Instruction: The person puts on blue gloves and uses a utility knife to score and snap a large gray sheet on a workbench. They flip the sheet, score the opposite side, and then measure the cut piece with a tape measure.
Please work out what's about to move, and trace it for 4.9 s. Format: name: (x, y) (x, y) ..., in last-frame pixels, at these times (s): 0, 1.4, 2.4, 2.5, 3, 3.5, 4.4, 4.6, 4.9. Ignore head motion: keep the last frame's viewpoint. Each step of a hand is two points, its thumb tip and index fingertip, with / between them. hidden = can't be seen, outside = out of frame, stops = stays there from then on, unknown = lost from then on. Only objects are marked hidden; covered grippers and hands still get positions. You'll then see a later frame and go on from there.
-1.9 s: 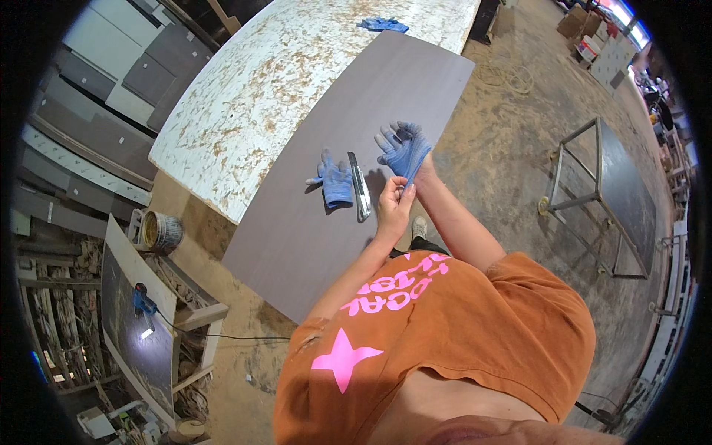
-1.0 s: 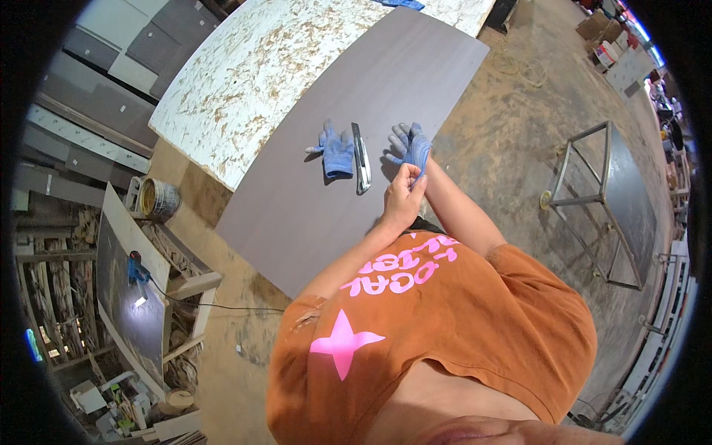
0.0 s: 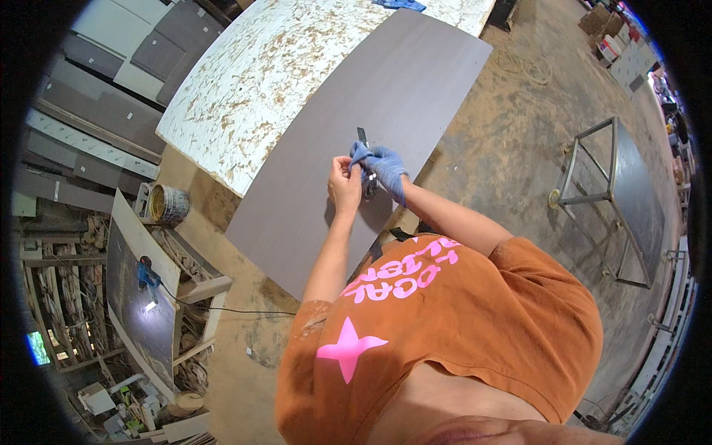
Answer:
utility knife: (366, 167) hidden (372, 159) (362, 159) (405, 167) (482, 188) (496, 162) stops
left hand: (356, 164)/(347, 160) (346, 135)/(364, 134) (296, 180)/(308, 161) (288, 191)/(299, 173) (332, 157)/(327, 151) (450, 130)/(449, 107) (484, 70)/(484, 52) (488, 68)/(491, 56) (473, 105)/(473, 101)
right hand: (358, 152)/(358, 159) (351, 190)/(352, 183) (358, 166)/(366, 159) (351, 164)/(359, 148) (391, 151)/(384, 149) (485, 179)/(476, 174) (502, 160)/(494, 156) (498, 160)/(490, 160) (499, 154)/(492, 152)

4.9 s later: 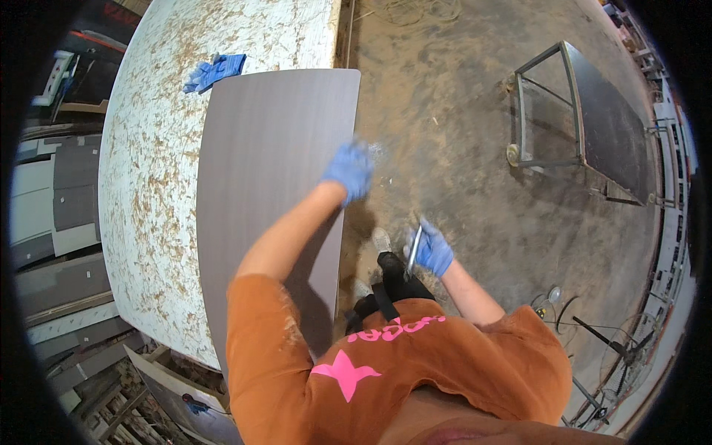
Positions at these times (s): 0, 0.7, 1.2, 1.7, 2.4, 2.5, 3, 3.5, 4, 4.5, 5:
utility knife: (415, 247) (360, 183) (350, 245) (340, 315) (334, 334) (332, 368) (340, 363) (338, 383) (338, 387) (339, 398) (336, 397)
left hand: (366, 175)/(365, 163) (288, 324)/(266, 308) (287, 316)/(266, 300) (291, 330)/(273, 315) (290, 354)/(274, 341) unknown
right hand: (424, 217)/(413, 224) (360, 185)/(343, 178) (351, 247)/(335, 239) (343, 320)/(330, 314) (336, 339)/(325, 333) (331, 371)/(322, 366) (341, 365)/(329, 361) (340, 386)/(330, 380) (338, 388)/(330, 382) (338, 400)/(332, 393) (331, 398)/(325, 392)

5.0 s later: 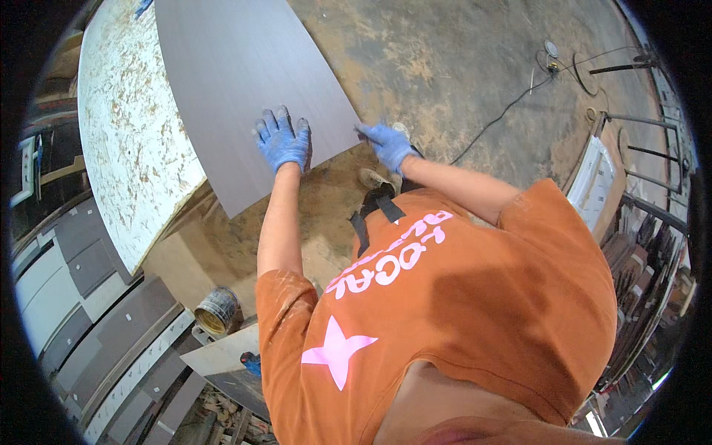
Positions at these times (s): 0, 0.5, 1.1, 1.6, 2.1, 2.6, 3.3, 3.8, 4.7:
utility knife: (373, 138) (419, 158) (383, 144) (372, 140) (368, 130) (368, 133) (355, 111) (347, 94) (337, 80)
left hand: (303, 121)/(279, 107) (363, 139)/(354, 114) (301, 117)/(282, 104) (291, 117)/(266, 107) (291, 116)/(267, 107) (291, 117)/(266, 107) (291, 116)/(267, 107) (293, 118)/(267, 108) (278, 97)/(254, 94)
right hand: (369, 146)/(352, 136) (406, 143)/(403, 140) (385, 154)/(380, 133) (373, 146)/(368, 129) (368, 137)/(363, 122) (368, 141)/(363, 123) (356, 121)/(353, 106) (346, 101)/(342, 88) (337, 86)/(332, 75)

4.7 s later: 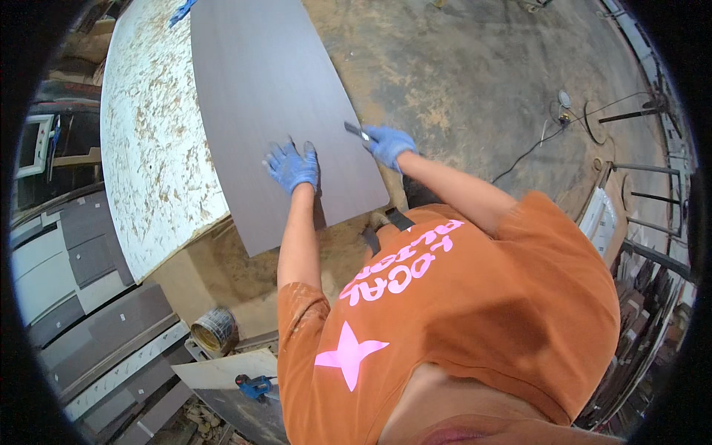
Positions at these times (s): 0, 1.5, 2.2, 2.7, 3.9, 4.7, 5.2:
utility knife: (366, 136) (345, 91) (350, 102) (351, 106) (399, 100) (326, 44) (324, 47)
left hand: (309, 145)/(285, 137) (294, 125)/(269, 120) (295, 128)/(269, 122) (294, 128)/(269, 123) (401, 147)/(406, 139) unknown
right hand: (366, 142)/(362, 130) (343, 96)/(342, 86) (349, 107)/(349, 101) (352, 111)/(353, 105) (397, 106)/(395, 97) (325, 48)/(325, 44) (323, 51)/(324, 47)

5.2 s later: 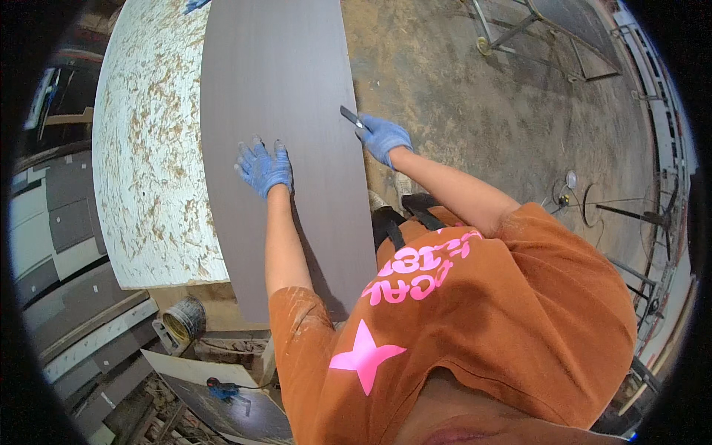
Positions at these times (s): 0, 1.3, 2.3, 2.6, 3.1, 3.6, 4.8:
utility knife: (359, 123) (362, 123) (354, 77) (359, 102) (357, 102) (399, 72) (416, 115)
right hand: (357, 132)/(358, 121) (358, 128)/(361, 117) (350, 83)/(353, 75) (355, 108)/(358, 98) (355, 107)/(357, 96) (397, 75)/(398, 73) (411, 112)/(411, 117)

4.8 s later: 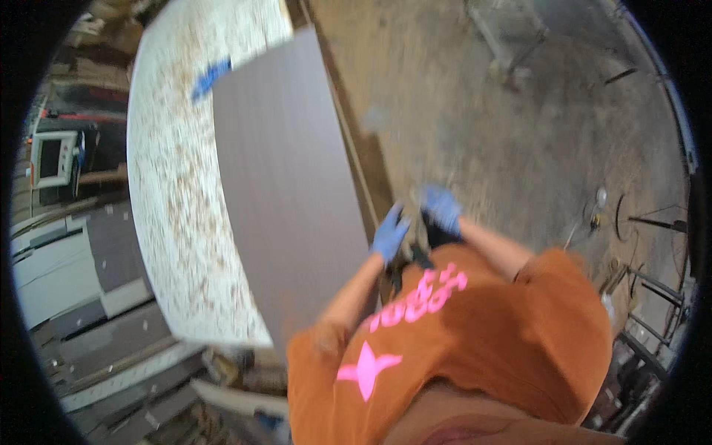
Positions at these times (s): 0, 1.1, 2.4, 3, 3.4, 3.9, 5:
utility knife: (424, 199) (401, 189) (358, 171) (356, 166) (358, 171) (348, 145) (346, 132)
left hand: (410, 219)/(399, 202) (340, 209)/(321, 194) (300, 224)/(276, 219) unknown
right hand: (418, 199)/(420, 200) (396, 194)/(395, 187) (355, 179)/(360, 167) (354, 173)/(357, 163) (354, 178)/(356, 166) (346, 152)/(349, 144) (343, 137)/(346, 127)

